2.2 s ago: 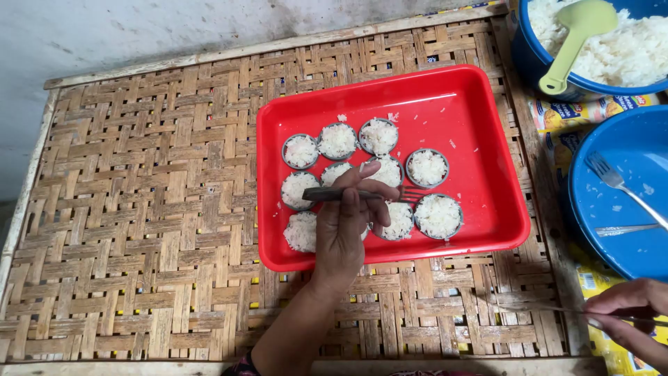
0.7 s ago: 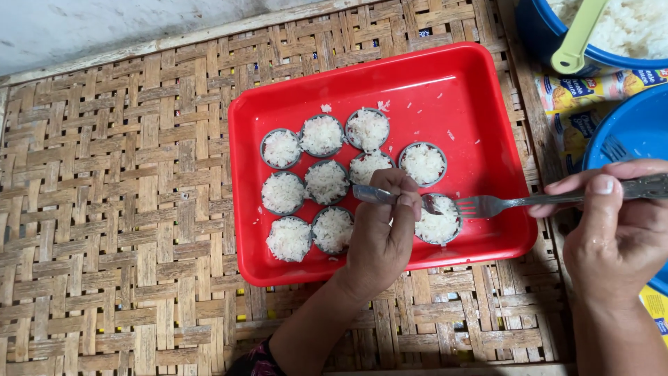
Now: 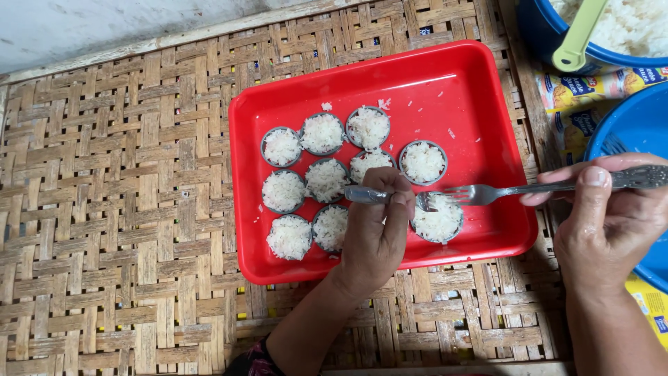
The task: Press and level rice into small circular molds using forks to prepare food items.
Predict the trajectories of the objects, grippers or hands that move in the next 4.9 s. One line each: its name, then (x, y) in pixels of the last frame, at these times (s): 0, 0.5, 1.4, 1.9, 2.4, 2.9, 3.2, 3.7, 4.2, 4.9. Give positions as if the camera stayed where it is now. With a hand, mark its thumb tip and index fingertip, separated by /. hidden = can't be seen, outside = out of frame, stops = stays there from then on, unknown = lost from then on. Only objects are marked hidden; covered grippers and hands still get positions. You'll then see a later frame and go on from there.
plain-handled metal fork: (388, 197) (393, 198) (383, 204) (375, 203) (371, 206) (374, 206) (372, 207) (318, 222) stops
metal fork with ornate handle: (550, 187) (534, 190) (536, 192) (533, 198) (528, 206) (522, 208) (514, 206) (482, 227) (463, 228) (468, 229)
left hand: (401, 199)/(410, 188) (402, 202)/(411, 192) (396, 207)/(403, 197) (390, 205)/(398, 204) (385, 211)/(394, 212) (387, 211)/(395, 211) (386, 211)/(392, 205) (330, 225)/(341, 226) (324, 224)/(332, 221) (328, 221)/(337, 225)
right hand: (592, 166)/(605, 167) (570, 168)/(589, 165) (569, 168)/(588, 164) (567, 174)/(582, 173) (551, 185)/(571, 177) (546, 187)/(568, 182) (537, 188)/(556, 180) (496, 213)/(521, 206) (482, 218)/(500, 213) (494, 215)/(515, 212)

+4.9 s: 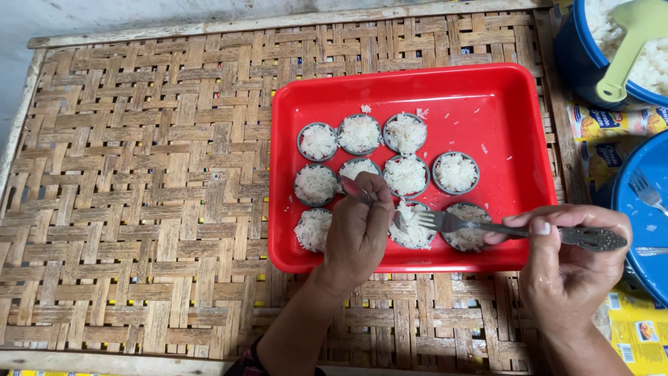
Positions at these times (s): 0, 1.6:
metal fork with ornate handle: (517, 230) (504, 237)
right hand: (544, 219)/(569, 217) (523, 230)/(544, 221)

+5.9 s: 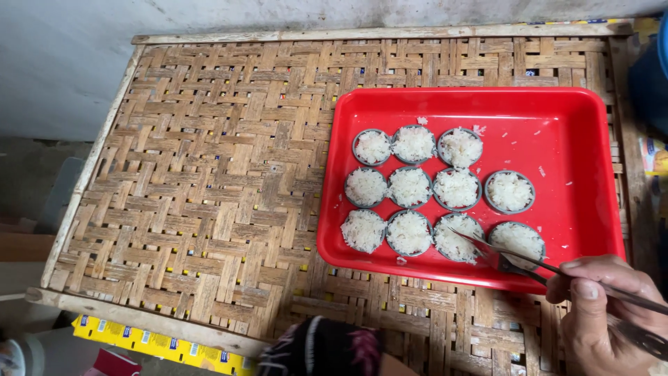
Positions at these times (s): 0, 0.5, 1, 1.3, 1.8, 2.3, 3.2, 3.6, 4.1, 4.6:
plain-handled metal fork: (553, 269) (539, 294) (371, 206) (349, 212) (364, 222) (361, 221) (373, 223) (381, 222) (390, 226) (399, 232)
metal fork with ornate handle: (566, 291) (574, 332) (631, 299) (551, 250) (517, 237) (512, 249) (523, 229) (519, 245) (555, 255) (562, 268)
right hand: (583, 278)/(583, 271) (538, 307)/(549, 289) (666, 331)/(656, 330) (570, 245)/(591, 227) (521, 223)/(528, 221) (517, 235)/(537, 228) (544, 215)/(560, 214) (528, 233)/(537, 230) (586, 235)/(580, 243) (586, 254)/(595, 254)

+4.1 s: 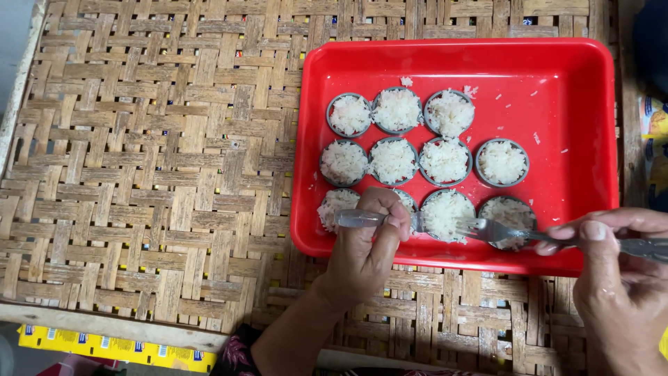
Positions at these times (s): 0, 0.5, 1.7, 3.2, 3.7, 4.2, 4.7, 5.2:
plain-handled metal fork: (382, 220) (393, 227) (362, 220) (317, 223) (336, 222) (342, 226) (338, 224) (337, 225)
metal fork with ornate handle: (564, 241) (571, 256) (586, 247) (513, 211) (534, 226) (502, 231) (508, 242) (499, 240)
left hand: (394, 224)/(404, 217) (405, 231)/(413, 224) (379, 219)/(384, 213) (332, 225)/(337, 217) (349, 222)/(357, 215) (354, 228)/(361, 220) (350, 229)/(357, 222) (349, 229)/(354, 223)
right hand: (601, 221)/(592, 229) (599, 241)/(609, 241) (600, 231)/(612, 231) (539, 198)/(534, 194) (557, 210)/(555, 203) (528, 216)/(525, 209) (529, 224)/(527, 218) (526, 232)/(525, 223)

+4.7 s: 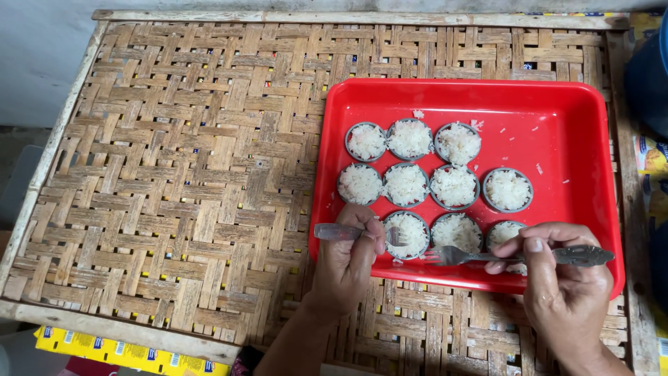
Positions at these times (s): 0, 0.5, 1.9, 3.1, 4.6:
plain-handled metal fork: (361, 233) (360, 234) (356, 233) (297, 224) (285, 221)
metal fork with ornate handle: (514, 257) (505, 255) (502, 247) (436, 218) (397, 218)
left hand: (371, 239)/(378, 231) (370, 239)/(377, 232) (363, 239)/(371, 232) (304, 228)/(313, 220) (294, 227)/(304, 222)
right hand: (532, 241)/(530, 236) (529, 248)/(528, 239) (532, 234)/(528, 233) (444, 208)/(448, 203) (408, 208)/(411, 204)

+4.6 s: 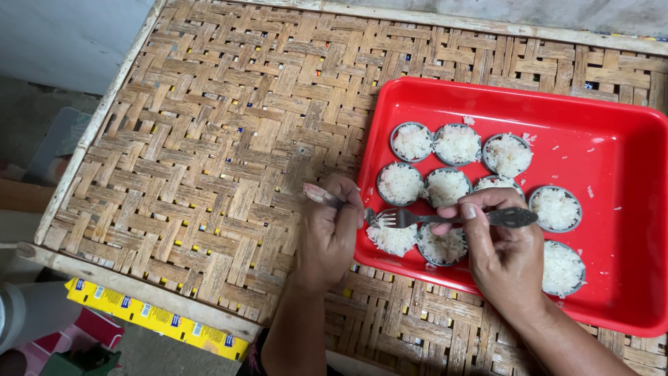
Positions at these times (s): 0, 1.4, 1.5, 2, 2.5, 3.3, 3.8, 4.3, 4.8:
plain-handled metal fork: (341, 205) (351, 210) (350, 210) (355, 212) (354, 212) (366, 212) (340, 183) (360, 169) (359, 172)
metal fork with ornate handle: (455, 218) (479, 232) (476, 231) (481, 228) (487, 230) (486, 230) (500, 163) (491, 156) (477, 154)
left hand: (349, 212)/(361, 208) (359, 217)/(371, 214) (358, 217)/(370, 213) (361, 220)/(374, 222) (363, 217)/(373, 218) (373, 215)/(383, 213) (353, 186)/(360, 177) (368, 173)/(377, 169) (367, 176)/(375, 171)
right hand: (469, 210)/(472, 206) (497, 221)/(498, 214) (490, 224)/(489, 217) (496, 215)/(495, 209) (500, 218)/(503, 210) (496, 220)/(500, 215) (514, 147)/(512, 145) (503, 140)/(502, 141) (494, 142)/(492, 142)

